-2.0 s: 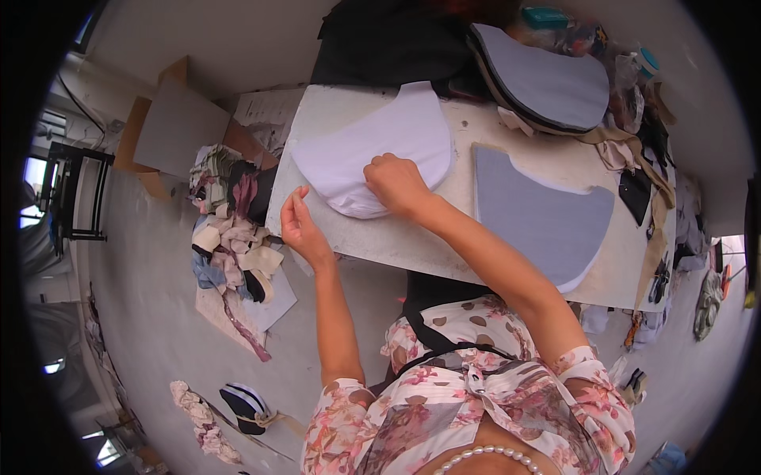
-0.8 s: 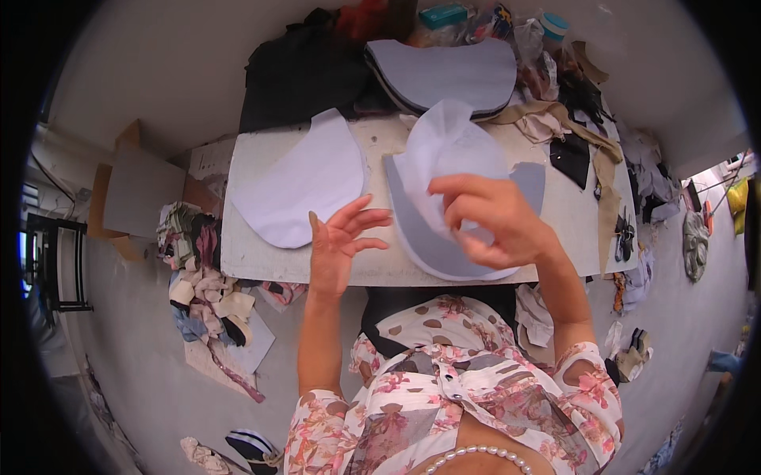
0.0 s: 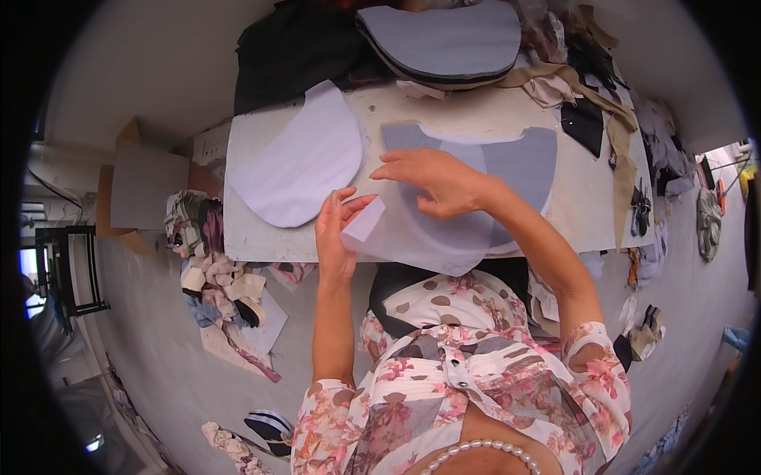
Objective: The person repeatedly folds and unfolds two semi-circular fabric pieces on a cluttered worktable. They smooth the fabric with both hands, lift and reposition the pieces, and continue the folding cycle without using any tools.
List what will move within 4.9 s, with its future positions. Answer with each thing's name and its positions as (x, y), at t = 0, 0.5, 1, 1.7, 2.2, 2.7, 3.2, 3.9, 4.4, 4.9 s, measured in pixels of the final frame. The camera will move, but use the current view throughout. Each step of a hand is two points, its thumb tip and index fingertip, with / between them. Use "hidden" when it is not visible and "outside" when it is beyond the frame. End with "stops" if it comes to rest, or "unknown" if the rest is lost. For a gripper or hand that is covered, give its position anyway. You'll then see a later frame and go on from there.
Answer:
white translucent interfacing piece: (430, 232) (413, 231) (466, 246) (464, 196) stops
grey semicircular fabric piece: (442, 40) (442, 40) (442, 40) (442, 40) (442, 40) (442, 40) (442, 40) (439, 37) (428, 106) (461, 87)
left hand: (329, 196)/(351, 189) (342, 225)/(336, 212) (359, 194)/(355, 191) (392, 142)/(381, 151) (403, 145)/(382, 121) unknown
right hand: (421, 197)/(379, 173) (398, 208)/(386, 198) (565, 213)/(568, 205) (540, 157)/(548, 164) (539, 155)/(558, 135) (505, 177)/(514, 140) (471, 76)/(473, 70) (435, 53)/(437, 51) (433, 79)/(421, 67) (543, 91)/(540, 80)

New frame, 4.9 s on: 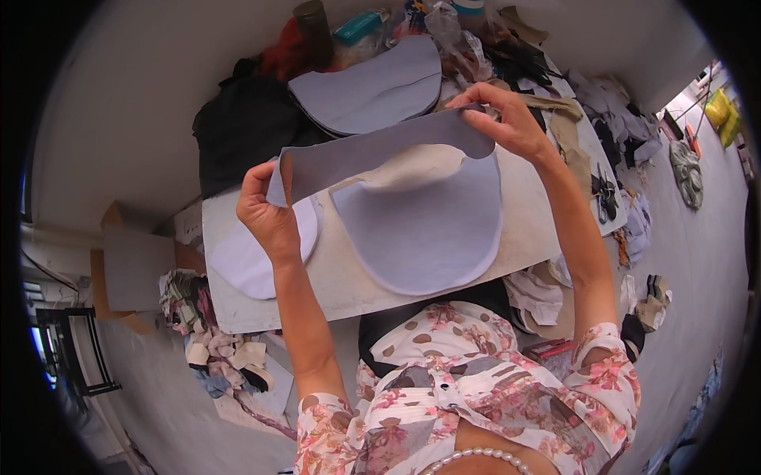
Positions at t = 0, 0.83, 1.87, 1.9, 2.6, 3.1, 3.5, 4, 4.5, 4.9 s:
white translucent interfacing piece: (252, 255) (252, 255) (252, 255) (252, 255) (252, 255) (252, 255) (259, 233) (260, 236) (259, 232) (272, 171)
grey semicircular fabric piece: (380, 145) (424, 234) stops
left hand: (284, 166)/(283, 161) (323, 205)/(332, 219) (347, 203)/(337, 212) (347, 203)/(336, 212) (396, 226)/(379, 193) (382, 226)/(359, 196) (229, 307)/(229, 297) (254, 271)/(239, 261) (250, 273)/(253, 278) (254, 284)/(254, 292)
right hand: (465, 121)/(462, 110) (501, 169)/(503, 172) (480, 164)/(492, 156) (479, 164)/(492, 155) (449, 218)/(454, 175) (450, 193)/(450, 161) (267, 272)/(265, 263) (274, 254)/(276, 253) (274, 255)/(274, 252) (307, 142)/(297, 157)

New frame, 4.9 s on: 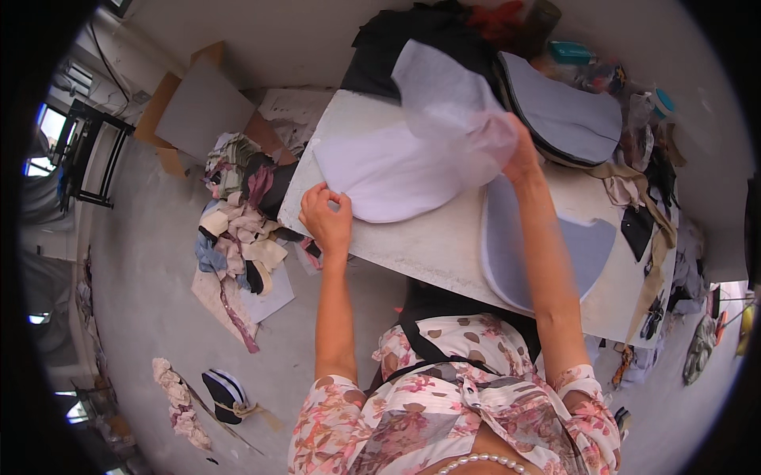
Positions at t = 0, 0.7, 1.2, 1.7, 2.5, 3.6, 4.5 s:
white translucent interfacing piece: (452, 113) (493, 195) (478, 269) (530, 290) (529, 257) (543, 254) (543, 254)
grey semicircular fabric piece: (560, 113) (560, 113) (560, 113) (560, 113) (560, 113) (560, 113) (541, 154)
left hand: (341, 197)/(336, 204) (435, 234)/(420, 188) (421, 285)/(426, 266) (470, 210)/(472, 209) (484, 185)/(469, 191) (513, 216)/(508, 178) (545, 133)/(539, 123)
right hand: (497, 113)/(478, 118) (464, 262)/(468, 258) (522, 251)/(519, 242) (599, 280)/(604, 276) (595, 238)/(598, 249) (569, 175)/(578, 168) (552, 140)/(541, 117)

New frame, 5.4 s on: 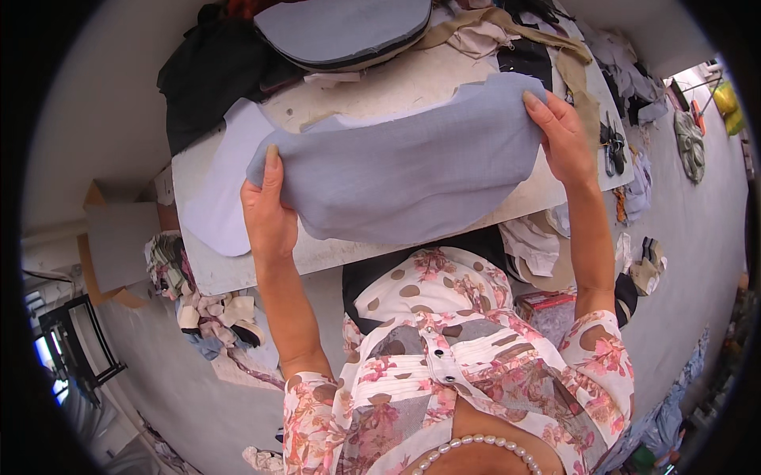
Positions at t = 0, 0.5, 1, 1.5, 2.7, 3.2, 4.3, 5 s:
white translucent interfacing piece: (222, 184) (222, 184) (222, 184) (222, 184) (222, 184) (222, 184) (286, 78) (350, 220)
left hand: (269, 160)/(283, 142) (325, 143)/(318, 156) (322, 145)/(314, 157) (322, 141)/(312, 155) (392, 168)/(365, 130) (317, 199)/(298, 177) (225, 228)/(207, 224) (290, 202)/(292, 192)
right hand: (527, 95)/(506, 96) (484, 107)/(495, 117) (480, 108)/(491, 110) (438, 192)/(420, 177) (436, 182)/(436, 129) (328, 174)/(323, 160) (343, 18)/(325, 27) (333, 222)/(311, 201)

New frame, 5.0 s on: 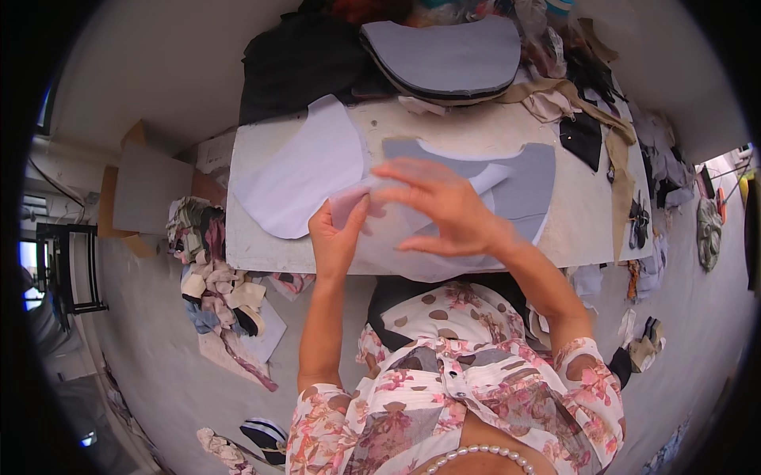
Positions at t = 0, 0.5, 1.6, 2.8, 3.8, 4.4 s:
white translucent interfacing piece: (422, 232) (456, 251) (468, 209) stops
grey semicircular fabric piece: (444, 57) (444, 57) (444, 57) (448, 53) (433, 88) (486, 193)
left hand: (365, 201)/(367, 193) (346, 228)/(340, 220) (395, 155)/(385, 164) (389, 148)/(389, 138) (353, 88)/(357, 64) (357, 143)/(368, 134)
right hand: (402, 230)/(393, 205) (558, 229)/(560, 217) (539, 170)/(548, 175) (429, 72)/(433, 70) (529, 74)/(527, 63) (599, 153)/(584, 145)

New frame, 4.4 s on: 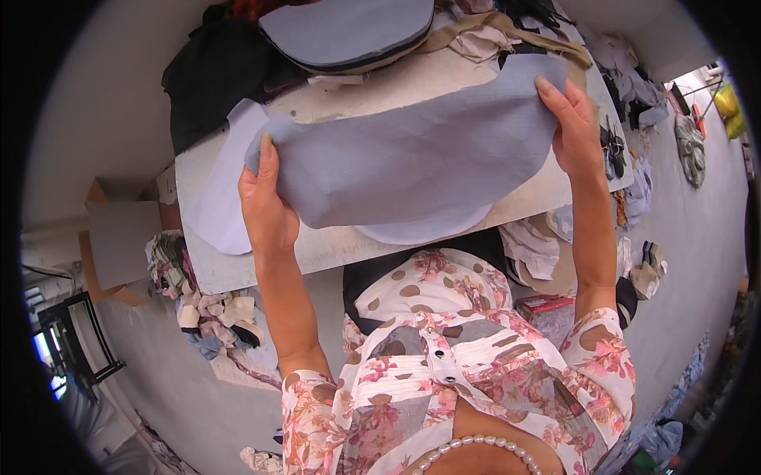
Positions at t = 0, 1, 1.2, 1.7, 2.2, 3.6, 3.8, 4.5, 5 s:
white translucent interfacing piece: (221, 184) (221, 184) (221, 184) (221, 184) (221, 184) (221, 184) (221, 184) (237, 181) (243, 153)
left hand: (263, 148)/(274, 133) (329, 143)/(315, 158) (326, 145)/(313, 157) (365, 160)/(345, 126) (387, 170)/(365, 134) (374, 170)/(353, 137) (327, 186)/(308, 159) (209, 230)/(202, 222) (237, 221)/(220, 213)
right hand: (541, 82)/(521, 76) (485, 107)/(497, 114) (479, 109)/(496, 112) (438, 175)/(431, 125) (476, 185)/(466, 165) (438, 159)/(433, 118) (393, 147)/(389, 123) (250, 207)/(254, 205) (258, 103)/(254, 110)

